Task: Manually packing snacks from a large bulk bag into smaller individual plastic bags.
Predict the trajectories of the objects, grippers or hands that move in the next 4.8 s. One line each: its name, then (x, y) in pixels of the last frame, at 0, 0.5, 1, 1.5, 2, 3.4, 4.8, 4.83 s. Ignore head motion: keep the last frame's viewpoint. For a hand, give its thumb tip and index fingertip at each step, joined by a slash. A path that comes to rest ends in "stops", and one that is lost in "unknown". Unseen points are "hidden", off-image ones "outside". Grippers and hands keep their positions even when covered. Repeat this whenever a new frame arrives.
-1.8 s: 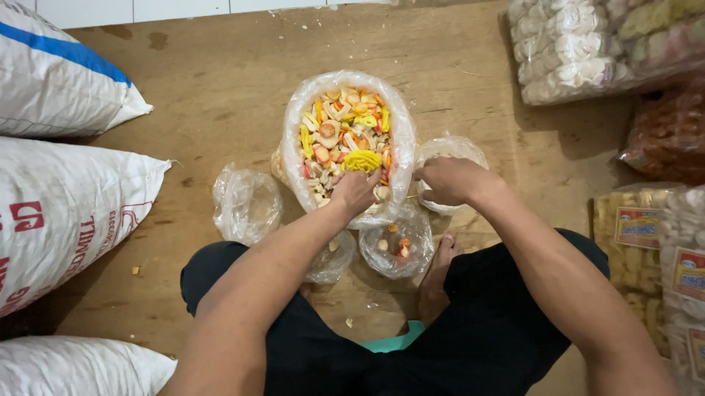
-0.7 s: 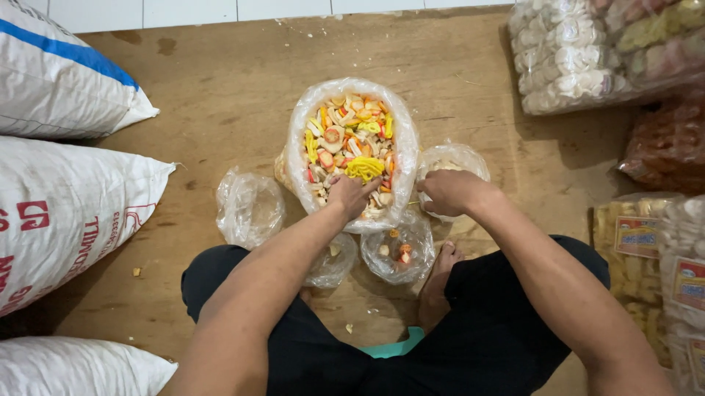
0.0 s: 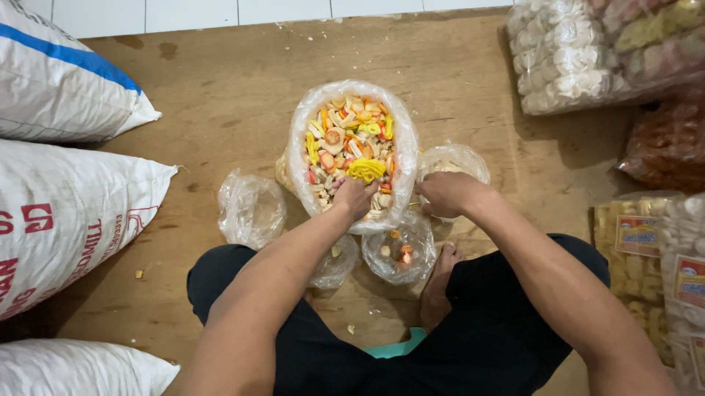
yellow lattice cracker: (367, 169) (367, 169) (367, 169) (367, 169) (374, 177) (329, 106) stops
left hand: (360, 202)/(363, 199) (375, 186)/(380, 191) (387, 182)/(388, 159) (342, 190)/(353, 180) (367, 197)/(368, 191) (331, 175)/(333, 169) (362, 188)/(353, 186) (364, 196)/(356, 195)
right hand: (425, 209)/(421, 198) (409, 191)/(403, 174) (394, 177)/(392, 169) (477, 177)/(473, 163) (459, 179)/(455, 165) (356, 190)/(338, 155) (390, 184)/(386, 181) (397, 191)/(392, 188)

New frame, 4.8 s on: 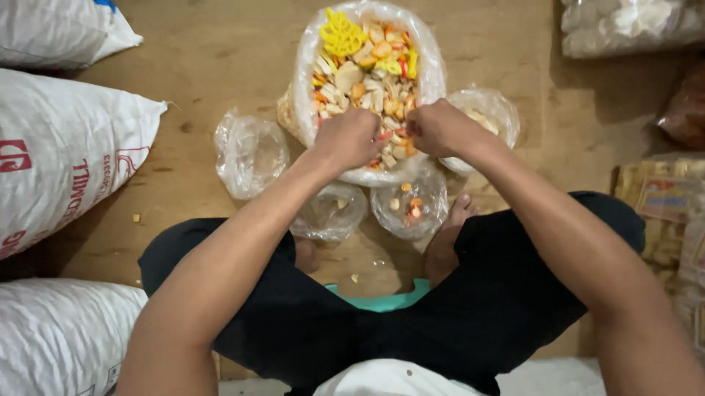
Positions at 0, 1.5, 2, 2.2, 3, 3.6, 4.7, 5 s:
left hand: (381, 146)/(372, 145) (415, 224)/(412, 210) (397, 225)/(385, 213) (405, 227)/(394, 207) (403, 237)/(402, 215) (377, 162)/(378, 145) (369, 143)/(378, 136) (373, 133)/(382, 129)
right hand: (417, 142)/(412, 138) (417, 216)/(413, 201) (433, 214)/(430, 179) (419, 210)/(420, 184) (427, 173)/(426, 170) (385, 120)/(388, 103) (423, 173)/(419, 162) (438, 211)/(436, 200)

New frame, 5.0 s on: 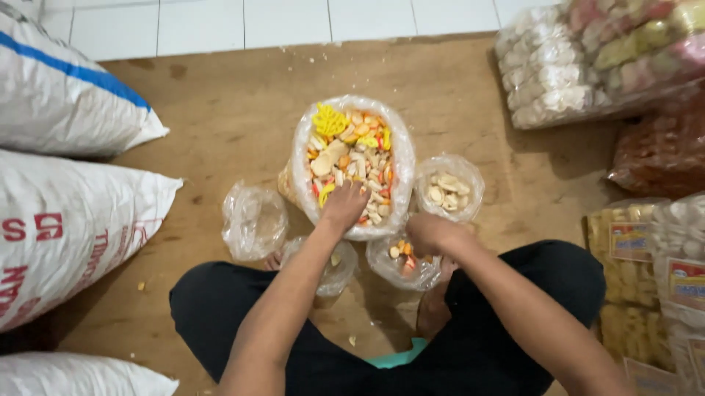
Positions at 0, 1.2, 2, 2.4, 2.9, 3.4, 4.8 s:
left hand: (360, 197)/(367, 193) (377, 189)/(373, 179) (375, 195)/(374, 187) (335, 206)/(339, 203) (348, 212)/(352, 215) (345, 211)/(346, 208) (348, 214)/(352, 216)
right hand: (421, 261)/(418, 251) (383, 193)/(375, 170) (418, 222)/(411, 216) (392, 211)/(387, 208) (372, 204)/(371, 202) (411, 240)/(405, 227) (383, 204)/(385, 200)

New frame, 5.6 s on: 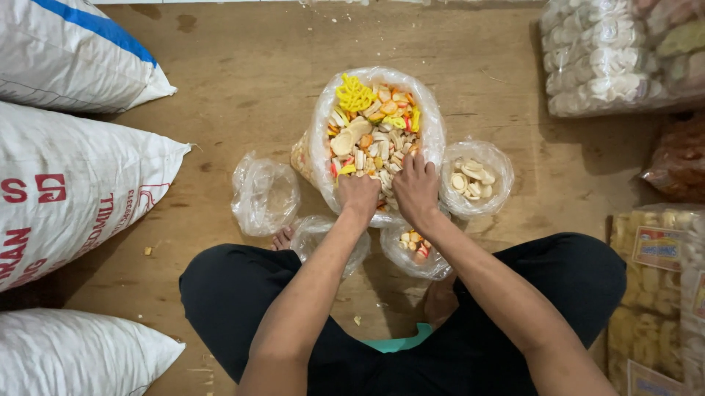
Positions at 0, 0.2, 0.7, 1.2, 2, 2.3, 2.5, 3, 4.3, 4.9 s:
small clear plastic bag with orange crackers: (415, 249) (415, 249) (415, 249) (415, 249) (415, 249) (415, 249) (415, 249) (415, 249) (421, 260) (421, 262)
left hand: (368, 195)/(370, 198) (367, 195)/(370, 199) (364, 195)/(369, 201) (361, 185)/(366, 189) (362, 193)/(367, 198) (371, 187)/(369, 187) (371, 183)/(371, 179) (403, 216)/(406, 208) (403, 281)/(396, 254) (419, 270)/(407, 243)
right hand: (401, 181)/(404, 180) (402, 179)/(404, 178) (398, 182)/(402, 181) (401, 180)/(406, 177) (400, 186)/(401, 185) (400, 182)/(401, 181) (393, 192)/(397, 185) (435, 236)/(430, 227) (430, 213)/(434, 217) (440, 227)/(444, 231)

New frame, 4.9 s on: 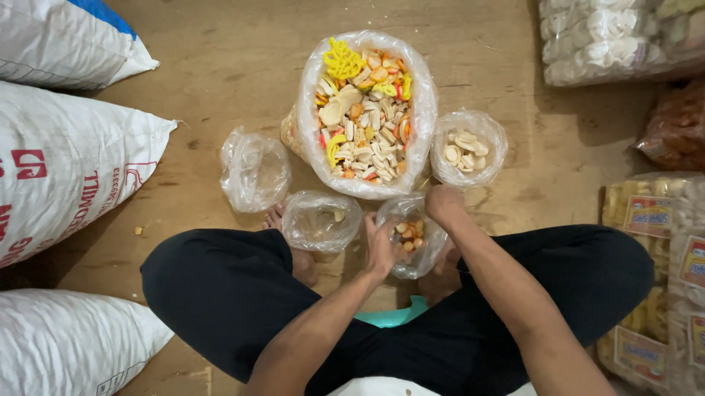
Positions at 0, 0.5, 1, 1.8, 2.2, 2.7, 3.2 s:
left hand: (409, 240)/(397, 215) (396, 217)/(397, 218) (341, 177)/(343, 164) (340, 180)/(341, 175) (341, 170)/(344, 166) (384, 133)/(388, 125) (364, 128)/(371, 117)
right hand: (431, 200)/(435, 203) (430, 185)/(437, 182) (406, 136)/(410, 123) (414, 129)/(420, 132) (400, 144)/(407, 134) (385, 132)/(386, 125) (405, 129)/(404, 114)

